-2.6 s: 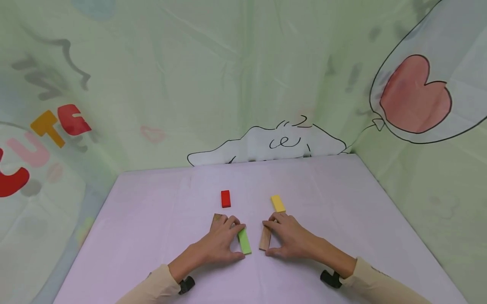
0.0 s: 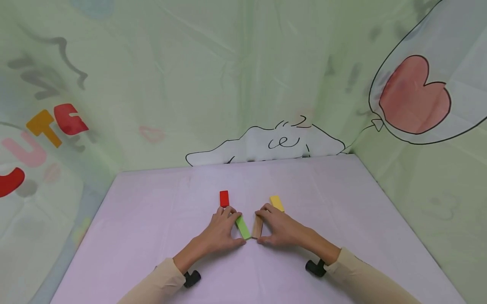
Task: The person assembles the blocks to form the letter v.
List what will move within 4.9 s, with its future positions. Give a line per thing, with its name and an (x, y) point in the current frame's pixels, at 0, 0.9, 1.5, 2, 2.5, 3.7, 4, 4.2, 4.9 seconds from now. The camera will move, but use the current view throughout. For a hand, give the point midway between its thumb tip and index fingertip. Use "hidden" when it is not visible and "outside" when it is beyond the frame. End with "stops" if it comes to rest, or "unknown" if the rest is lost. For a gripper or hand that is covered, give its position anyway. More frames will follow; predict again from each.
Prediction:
right hand: (268, 227) (268, 227) (268, 227) (268, 227) (268, 227) (268, 225) (269, 223) (269, 223) (276, 209)

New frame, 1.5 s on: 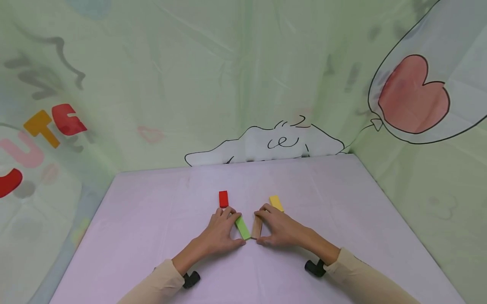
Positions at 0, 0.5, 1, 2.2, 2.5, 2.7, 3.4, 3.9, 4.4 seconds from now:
right hand: (267, 227) (267, 227) (267, 227) (267, 225) (268, 223) (268, 223) (275, 209) (280, 203) (285, 204)

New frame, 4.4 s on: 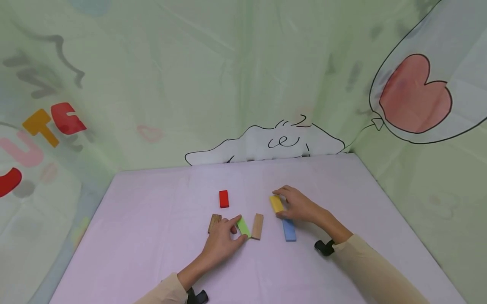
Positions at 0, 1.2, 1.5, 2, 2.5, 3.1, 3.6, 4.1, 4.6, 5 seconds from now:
yellow block: (277, 203) (277, 204) (277, 204) (277, 204) (278, 203) (275, 201) (271, 201) (268, 201) (264, 203) (262, 203)
right hand: (285, 204) (285, 205) (285, 205) (285, 205) (286, 204) (283, 202) (278, 201) (275, 202) (272, 203) (270, 204)

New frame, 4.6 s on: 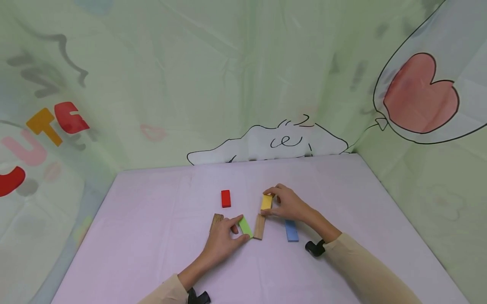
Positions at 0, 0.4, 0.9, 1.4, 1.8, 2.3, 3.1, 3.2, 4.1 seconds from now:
right hand: (274, 204) (272, 204) (271, 206) (272, 205) (277, 207) (276, 207) (276, 207) (276, 207) (291, 213)

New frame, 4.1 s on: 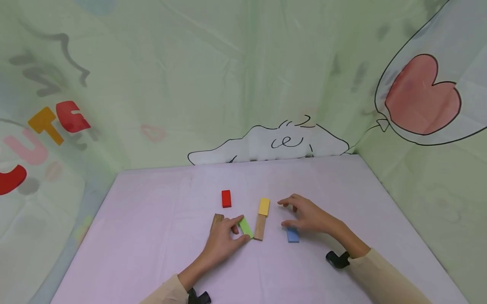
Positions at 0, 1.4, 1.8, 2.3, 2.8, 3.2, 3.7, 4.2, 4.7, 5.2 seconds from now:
blue block: (293, 234) (292, 231) (291, 229) (290, 222) (288, 216) (286, 211) (282, 206) (280, 201) (278, 198) (277, 195)
right hand: (291, 214) (302, 232) (301, 231) (300, 223) (299, 217) (296, 212) (292, 206) (290, 201) (289, 198) (288, 196)

